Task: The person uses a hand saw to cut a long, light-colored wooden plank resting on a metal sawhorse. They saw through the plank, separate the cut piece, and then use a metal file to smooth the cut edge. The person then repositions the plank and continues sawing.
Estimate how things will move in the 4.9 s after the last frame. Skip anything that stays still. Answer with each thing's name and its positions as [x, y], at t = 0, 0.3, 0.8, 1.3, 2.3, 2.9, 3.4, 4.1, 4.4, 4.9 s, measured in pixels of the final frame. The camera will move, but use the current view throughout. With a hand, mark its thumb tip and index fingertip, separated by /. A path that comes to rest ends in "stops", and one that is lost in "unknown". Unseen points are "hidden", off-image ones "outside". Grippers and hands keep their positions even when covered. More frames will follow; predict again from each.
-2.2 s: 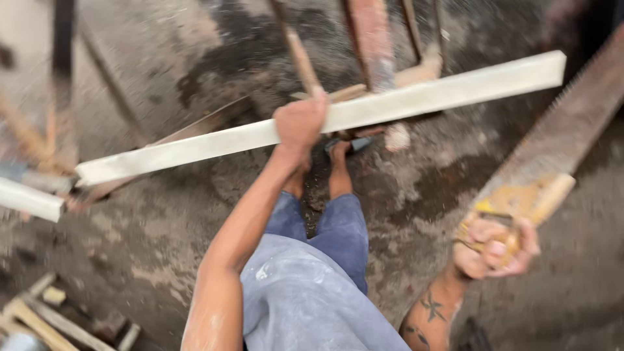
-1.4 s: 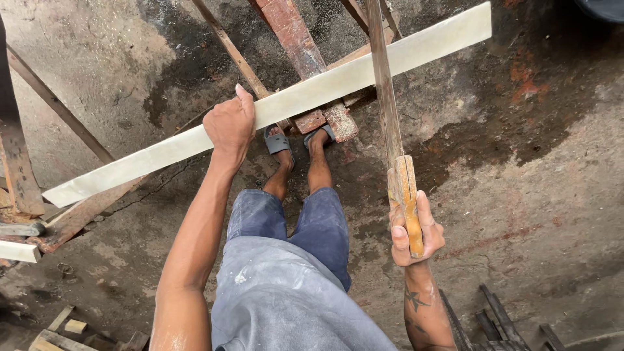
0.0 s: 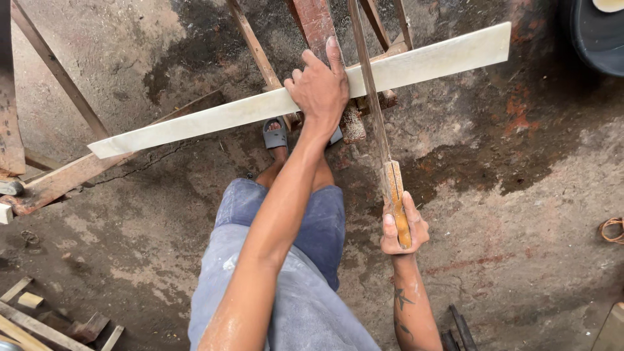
long white wooden plank: [283, 101] [283, 105] [274, 111] [271, 110] [267, 114] stops
hand saw with yellow wooden handle: [375, 107] [378, 113] [376, 112] [377, 106] [372, 108] [368, 120] [374, 127] [373, 135] [376, 132] [380, 141]
left hand: [334, 46]/[313, 58] [322, 36]/[313, 48] [321, 36]/[315, 53] [325, 28]/[310, 43] [320, 40]/[296, 45] [331, 34]/[306, 51] [337, 31]/[312, 51] stops
right hand: [393, 215]/[411, 193] [396, 211]/[413, 188] [395, 207]/[407, 182] [396, 206]/[409, 180] [396, 205]/[410, 180] [391, 215]/[406, 190] [397, 223]/[412, 197] [398, 236]/[414, 208] [404, 237]/[419, 209] [408, 238]/[423, 210]

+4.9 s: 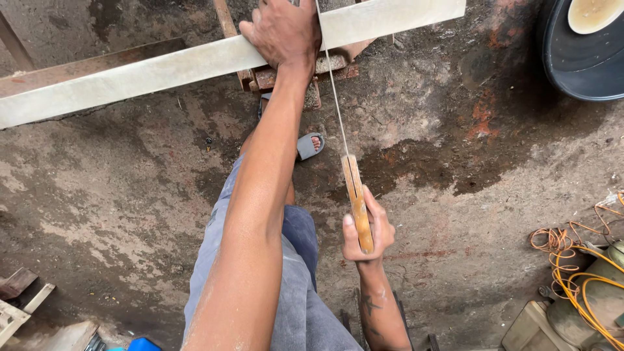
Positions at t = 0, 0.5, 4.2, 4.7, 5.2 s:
long white wooden plank: [222, 57] [224, 55] hidden [228, 50] [245, 47]
hand saw with yellow wooden handle: [337, 107] [332, 77] [339, 59] [350, 91] [349, 95]
right hand: [351, 211]/[369, 184] [345, 188]/[365, 161] [354, 173]/[370, 151] [364, 195]/[380, 175] [366, 199]/[381, 179]

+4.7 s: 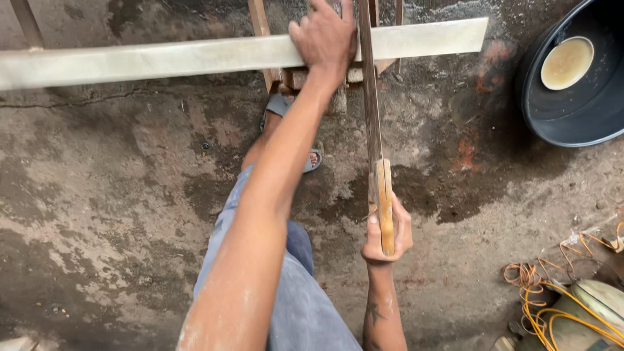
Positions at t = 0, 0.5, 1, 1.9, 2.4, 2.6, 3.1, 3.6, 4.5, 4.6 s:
long white wooden plank: [249, 54] [268, 52] [274, 48] [276, 97] [317, 176] [319, 143] [311, 38] outside outside outside
hand saw with yellow wooden handle: [372, 107] [371, 111] [382, 88] [461, 70] outside outside [467, 225] [406, 238] [308, 201] [305, 192]
left hand: outside/[326, 9] [331, 12]/[303, 42] [350, 11]/[321, 35] [361, 22]/[351, 34] [390, 93]/[367, 124] [441, 110]/[422, 107] [388, 164]/[357, 135] [365, 107]/[336, 69] [322, 79]/[335, 55] [317, 80]/[336, 53]
right hand: [378, 216]/[395, 195] [379, 220]/[396, 200] [385, 216]/[405, 193] [498, 239]/[523, 207] outside outside [385, 319]/[412, 312] [317, 320]/[346, 313] [198, 247]/[234, 250] [187, 236]/[223, 242]

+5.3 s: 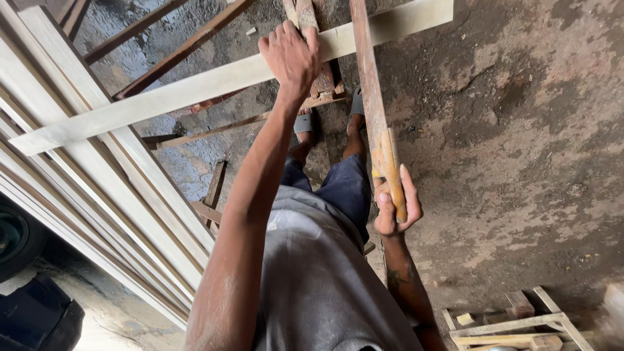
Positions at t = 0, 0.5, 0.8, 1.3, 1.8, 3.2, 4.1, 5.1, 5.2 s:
long white wooden plank: [244, 73] [255, 69] [253, 71] [257, 73] [255, 75] [261, 70] stops
hand saw with yellow wooden handle: [371, 88] [382, 89] [375, 85] [375, 86] [380, 104] [386, 122] [382, 62] [380, 40] [389, 96]
left hand: [309, 23]/[299, 35] [324, 14]/outside [322, 2]/outside [323, 10]/[287, 6] [322, 17]/[289, 8] [333, 6]/[296, 1] [331, 9]/[304, 2] [338, 7]/outside [337, 9]/outside
right hand: [387, 194]/[405, 166] [398, 192]/[415, 164] [397, 190]/[411, 161] [401, 194]/[415, 165] [399, 196]/[416, 170] [409, 219]/[425, 199] [407, 165]/[420, 142] [400, 157]/[416, 131] [415, 199]/[431, 178]

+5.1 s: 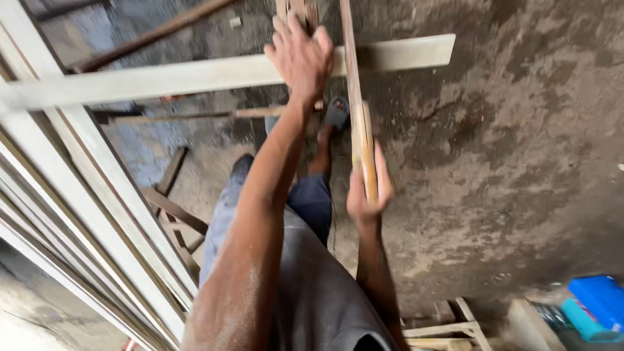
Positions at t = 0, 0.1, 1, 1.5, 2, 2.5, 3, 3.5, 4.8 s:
hand saw with yellow wooden handle: [352, 73] [354, 126] [358, 95] [359, 91] [358, 101] [356, 100] [355, 100] [358, 103] [357, 97]
left hand: [317, 30]/[288, 13] [316, 32]/[288, 12] [317, 34]/[293, 25] [316, 33]/[293, 23] [318, 32]/[299, 30] [316, 32]/[296, 30] [316, 26]/[286, 15] stops
right hand: [356, 186]/[373, 164] [364, 227]/[382, 208] [363, 192]/[378, 174] [364, 194]/[378, 175] [361, 201]/[377, 182] [358, 195]/[374, 178] [360, 198]/[377, 181] [370, 215]/[388, 197] [366, 195]/[385, 173]

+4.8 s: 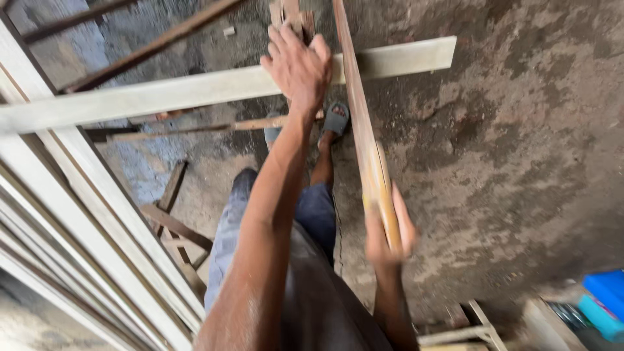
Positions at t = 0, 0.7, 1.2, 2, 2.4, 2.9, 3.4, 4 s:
hand saw with yellow wooden handle: [359, 107] [355, 116] [357, 118] [353, 81] [355, 133] [354, 120] [350, 108] [339, 66]
left hand: [311, 40]/[281, 25] [311, 40]/[293, 32] [313, 34]/[283, 21] [310, 40]/[294, 39] [306, 33]/[285, 28] [306, 38]/[280, 22] [304, 35]/[275, 16] [297, 39]/[285, 35]
right hand: [373, 207]/[392, 183] [365, 226]/[372, 218] [370, 231]/[386, 212] [362, 181]/[377, 161] [359, 224]/[374, 213] [361, 214]/[373, 200] [354, 209]/[368, 198] [349, 180]/[363, 164]

